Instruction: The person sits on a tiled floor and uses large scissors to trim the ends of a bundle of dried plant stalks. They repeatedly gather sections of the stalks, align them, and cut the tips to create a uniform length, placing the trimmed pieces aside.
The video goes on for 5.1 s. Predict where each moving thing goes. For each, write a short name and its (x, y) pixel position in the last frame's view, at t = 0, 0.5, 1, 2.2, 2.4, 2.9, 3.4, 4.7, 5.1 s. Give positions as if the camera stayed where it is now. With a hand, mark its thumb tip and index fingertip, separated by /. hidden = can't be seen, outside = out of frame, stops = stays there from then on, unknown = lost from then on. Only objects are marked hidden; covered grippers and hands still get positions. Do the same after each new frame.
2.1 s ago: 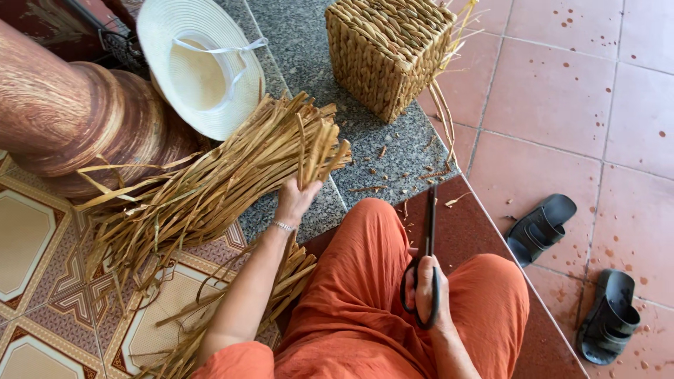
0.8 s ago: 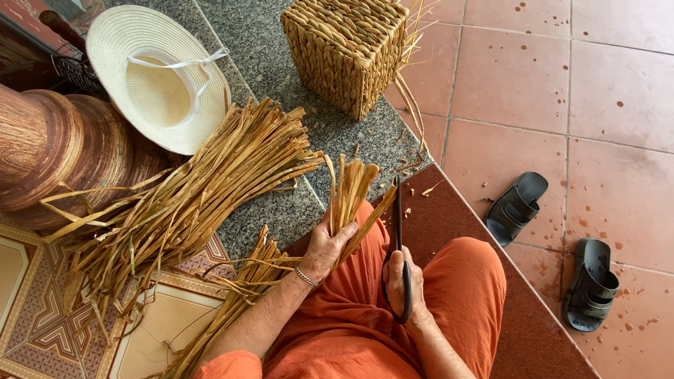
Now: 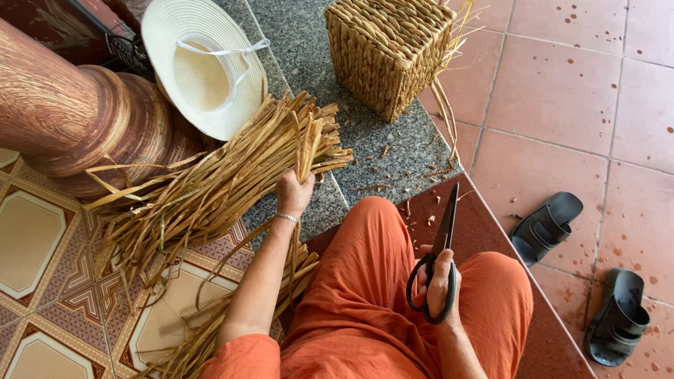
large black scissors: (440, 255) (434, 256) (418, 256) (433, 252) (434, 254) (415, 253) (415, 253) (439, 250) (430, 250)
small bundle of dried stalks: (296, 205) (289, 198) (332, 237) (295, 194) (298, 192) (323, 221) (335, 236) (304, 199) (298, 195)
left hand: (311, 173)/(308, 181) (309, 170)/(298, 170) (365, 220)/(365, 218) (315, 167)/(308, 168) (316, 171)/(308, 168) (348, 202)/(345, 204) (367, 223)/(366, 222) (324, 173)/(317, 182) (313, 179)/(307, 175)
right hand: (450, 251)/(422, 249) (436, 255)/(418, 250) (415, 258)/(404, 246) (441, 250)/(417, 247) (440, 251)/(417, 249) (414, 255)/(404, 245) (412, 256)/(405, 246) (439, 251)/(419, 248) (430, 252)/(414, 249)

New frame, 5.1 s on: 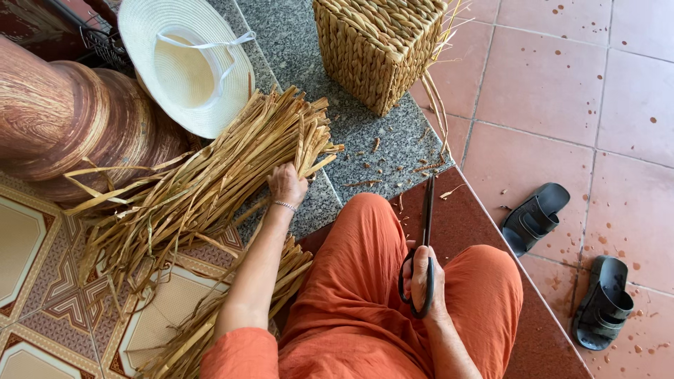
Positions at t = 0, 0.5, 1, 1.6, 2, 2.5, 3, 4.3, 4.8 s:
large black scissors: (424, 247) (413, 250) (413, 251) (432, 247) (423, 244) (417, 257) (411, 226) (432, 234) (434, 233)
small bundle of dried stalks: (290, 195) (333, 233) (335, 236) (314, 208) (182, 104) (155, 94) (302, 188) (322, 252) (341, 231)
left hand: (304, 177)/(298, 174) (366, 220)/(366, 211) (369, 227)/(370, 217) (337, 197)/(342, 175) (215, 76)/(222, 81) (117, 75)/(130, 48) (267, 163)/(280, 162) (348, 280)/(330, 227) (379, 237)/(376, 223)
right hand: (424, 249)/(408, 247) (410, 252)/(399, 242) (411, 253)/(402, 244) (440, 247)/(414, 245) (427, 246)/(408, 241) (417, 270)/(404, 245) (397, 236)/(393, 212) (401, 228)/(417, 220) (412, 229)/(422, 223)

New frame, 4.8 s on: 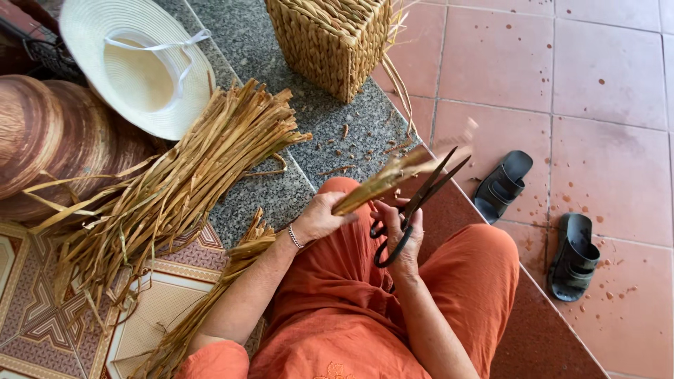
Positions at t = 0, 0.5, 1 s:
large black scissors: (411, 208) (388, 231) (378, 234)
small bundle of dried stalks: (321, 218) (307, 204) (307, 207)
left hand: (358, 220)/(355, 206) (340, 181)/(345, 180) (343, 181)/(344, 183)
right hand: (389, 207)/(398, 201) (379, 236)/(388, 220) (377, 241)/(372, 232)

